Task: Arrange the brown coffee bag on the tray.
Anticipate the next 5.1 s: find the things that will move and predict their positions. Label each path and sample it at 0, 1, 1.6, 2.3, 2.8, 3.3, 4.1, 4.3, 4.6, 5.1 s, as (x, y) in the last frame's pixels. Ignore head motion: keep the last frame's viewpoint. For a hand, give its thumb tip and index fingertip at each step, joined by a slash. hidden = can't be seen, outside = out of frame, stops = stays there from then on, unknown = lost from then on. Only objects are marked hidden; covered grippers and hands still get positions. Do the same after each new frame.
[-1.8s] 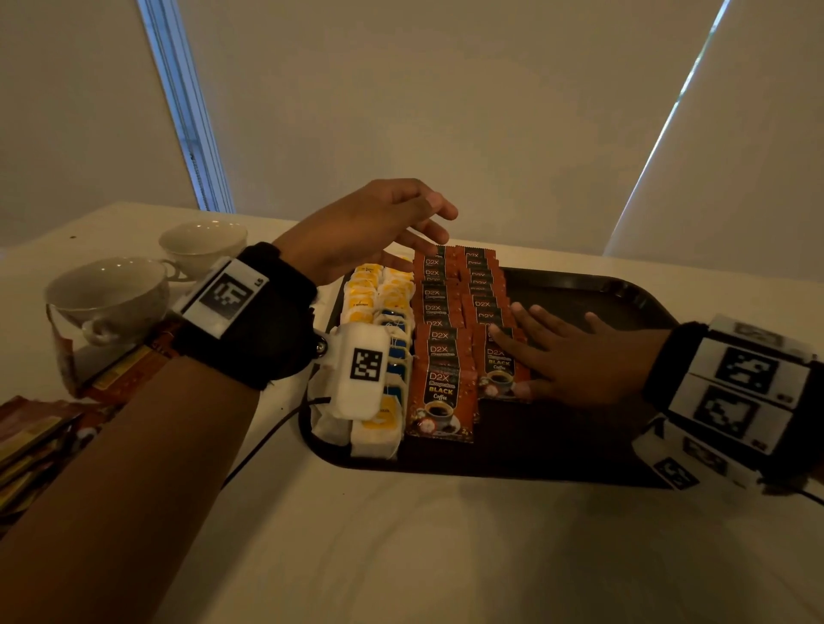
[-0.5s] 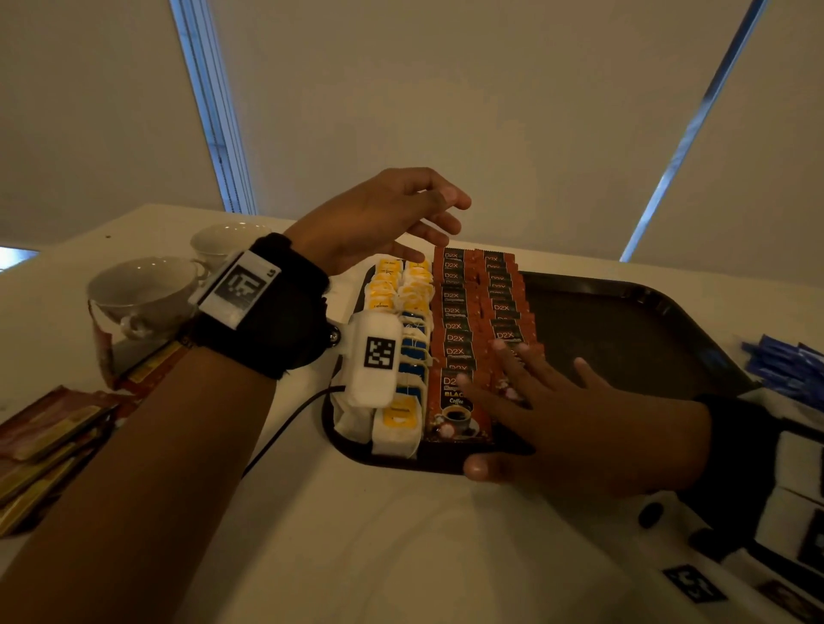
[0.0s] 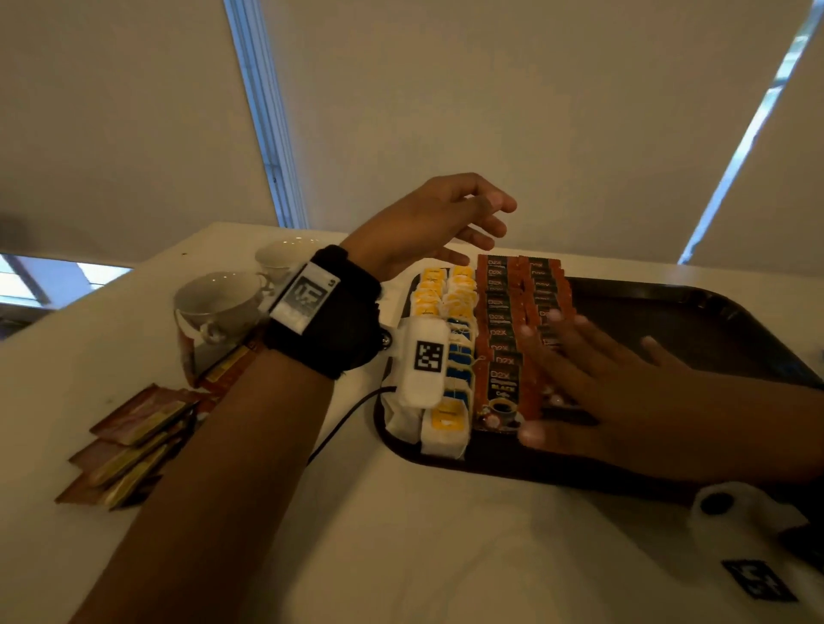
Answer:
bunch of brown coffee sachets: (131, 444) hidden hidden hidden (561, 181) (520, 199) (542, 223) (536, 207) (520, 158) (529, 165)
brown D2X coffee sachet: hidden hidden hidden hidden hidden (602, 196) (687, 219) (675, 221) (616, 344) (580, 388)

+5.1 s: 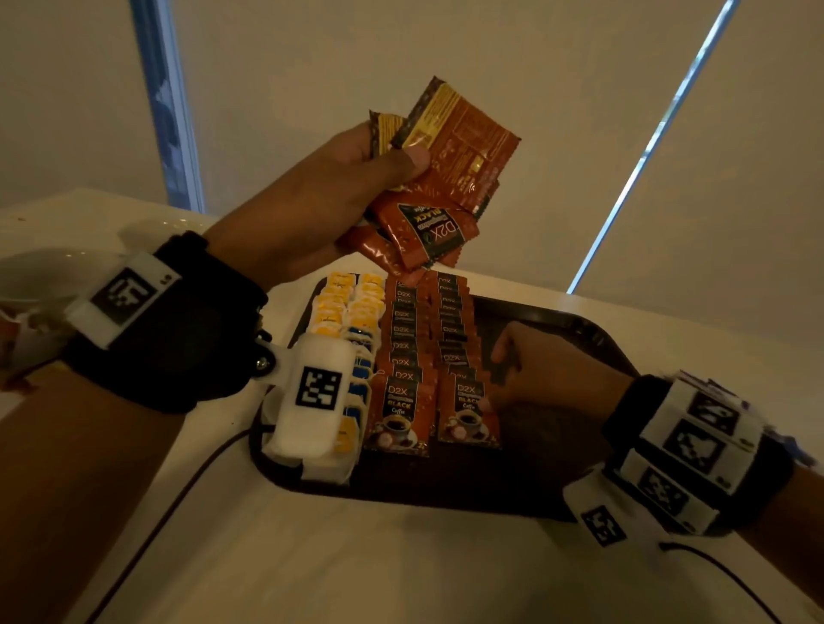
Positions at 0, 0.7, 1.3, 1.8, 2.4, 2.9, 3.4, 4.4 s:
bunch of brown coffee sachets: (434, 180) (435, 178) (433, 201) (418, 280) (413, 250) (403, 242) (401, 242) (414, 271)
brown D2X coffee sachet: hidden hidden hidden (471, 246) (519, 306) (485, 405) (467, 415) (456, 415)
left hand: (425, 152)/(449, 140) (421, 147)/(441, 137) (428, 171)/(444, 164) (450, 242)/(463, 240) (429, 214)/(443, 219) (417, 200)/(428, 201) (413, 202)/(425, 203) (439, 237)/(453, 241)
right hand: (475, 401)/(486, 361) (454, 429)/(440, 383) (458, 322)/(461, 310) (477, 250)/(494, 227) (544, 285)/(533, 293) (499, 399)/(492, 380) (483, 413)/(486, 377) (460, 244)/(477, 212)

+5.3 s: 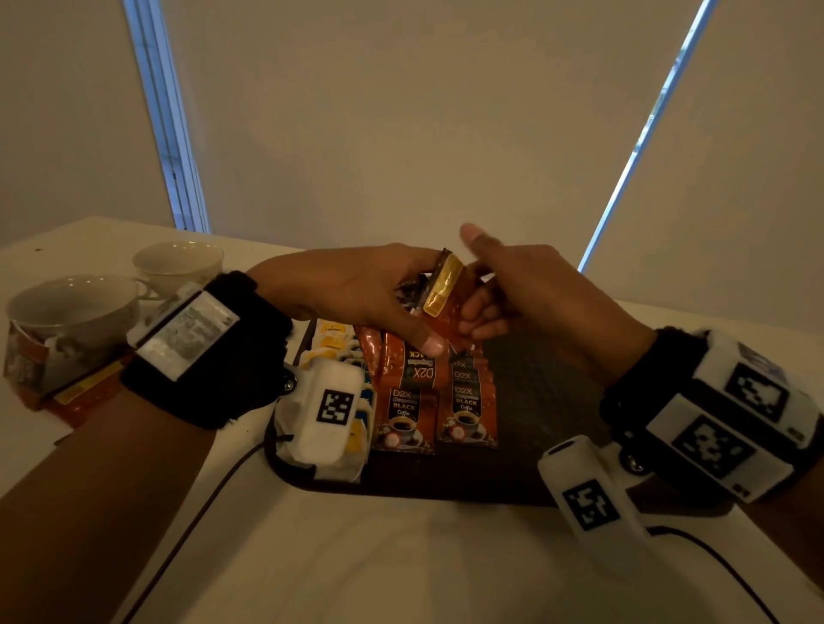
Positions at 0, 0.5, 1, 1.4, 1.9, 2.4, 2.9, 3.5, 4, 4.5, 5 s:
bunch of brown coffee sachets: (409, 341) (417, 294) (416, 299) (414, 301) (409, 299) (419, 298) (411, 303) (421, 336) (415, 306) (411, 274) (409, 273)
brown D2X coffee sachet: (451, 299) (497, 403) (473, 422) (468, 425) (465, 418) (469, 422) (469, 422) (469, 422) (469, 422) (469, 422) hidden
brown D2X coffee sachet: hidden hidden hidden hidden hidden hidden (480, 282) (467, 379) (471, 331) (482, 440) (473, 443)
left hand: (447, 344)/(473, 302) (434, 307)/(459, 256) (439, 315)/(461, 264) (435, 315)/(457, 265) (429, 310)/(452, 263) (448, 300)/(451, 262) (435, 318)/(454, 266) (457, 350)/(471, 318) (464, 306)/(471, 274) (442, 269)/(443, 236) (440, 269)/(440, 234)
right hand: (458, 223)/(452, 281) (509, 387)/(507, 364) (479, 410)/(491, 382) (459, 454)/(445, 402) (457, 437)/(440, 400) (440, 324)/(445, 336) (500, 300)/(498, 305) (481, 347)/(471, 339) (501, 326)/(495, 312) (503, 422)/(500, 382) (463, 466)/(447, 419)

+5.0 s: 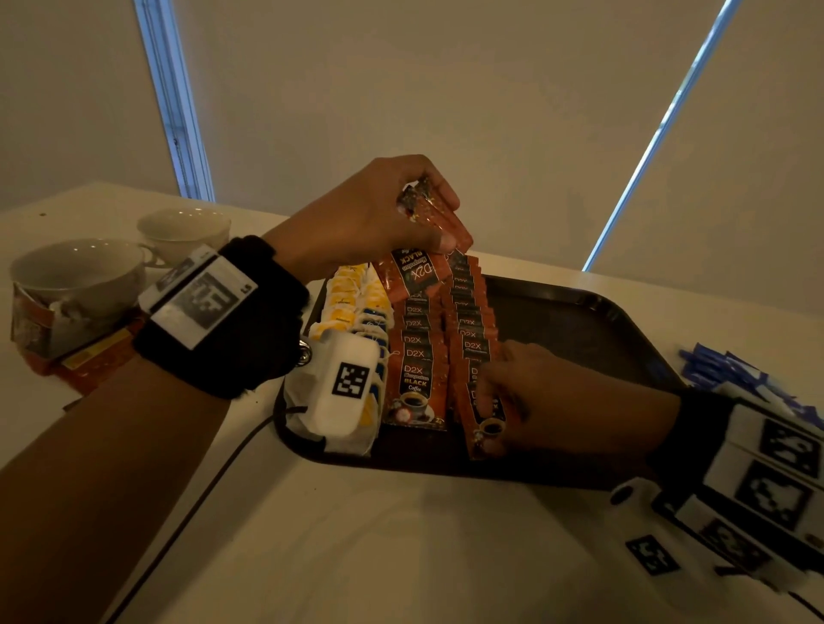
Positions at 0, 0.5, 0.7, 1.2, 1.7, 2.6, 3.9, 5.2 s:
bunch of brown coffee sachets: (425, 242) (423, 242) (422, 241) (421, 241) (434, 244) (471, 186) (416, 184) (416, 187)
brown D2X coffee sachet: (487, 419) (480, 403) (477, 399) (478, 393) (487, 395) stops
brown D2X coffee sachet: hidden hidden hidden hidden hidden (472, 255) (412, 406) (421, 392)
left hand: (459, 238)/(459, 200) (458, 237)/(457, 201) (456, 236)/(456, 201) (456, 237)/(456, 199) (439, 230)/(462, 197) (460, 210)/(464, 158) (414, 189)/(407, 149) (416, 193)/(410, 152)
right hand: (476, 442)/(459, 395) (467, 424)/(465, 395) (468, 421)/(468, 394) (466, 412)/(466, 388) (469, 289)/(477, 277) (507, 262)/(505, 240) (413, 431)/(404, 394) (499, 279)/(490, 310)

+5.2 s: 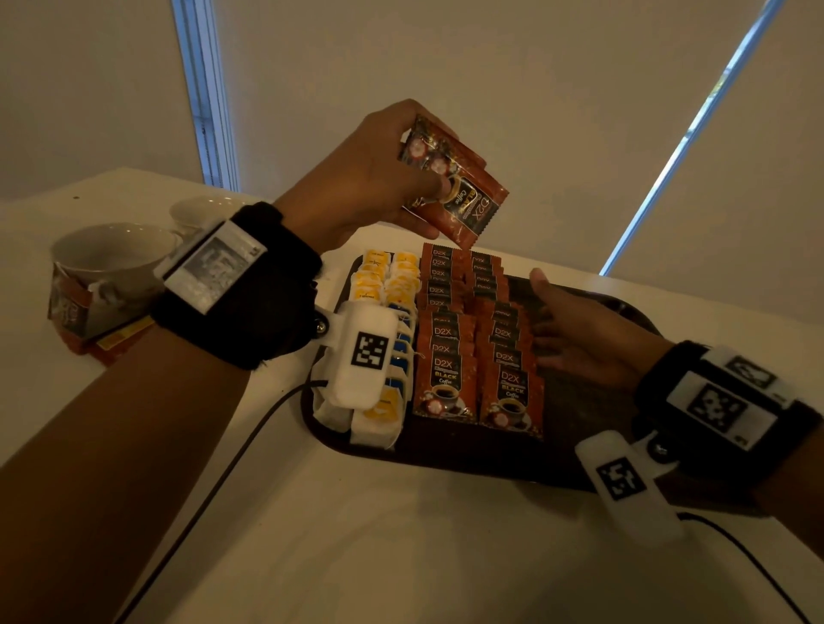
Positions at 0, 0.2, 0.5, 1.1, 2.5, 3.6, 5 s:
bunch of brown coffee sachets: (452, 184) (449, 184) (446, 185) (456, 204) (405, 332) (385, 378) (410, 376)
brown D2X coffee sachet: hidden hidden hidden (490, 231) (531, 420) stops
left hand: (452, 189)/(447, 148) (451, 189)/(447, 145) (450, 191)/(446, 147) (485, 223)/(481, 185) (491, 345)/(501, 321) (549, 503)/(507, 411) unknown
right hand: (527, 280)/(518, 310) (516, 270)/(512, 305) (525, 272)/(509, 300) (520, 250)/(519, 252) (609, 322)/(589, 308) (791, 310)/(675, 277) unknown

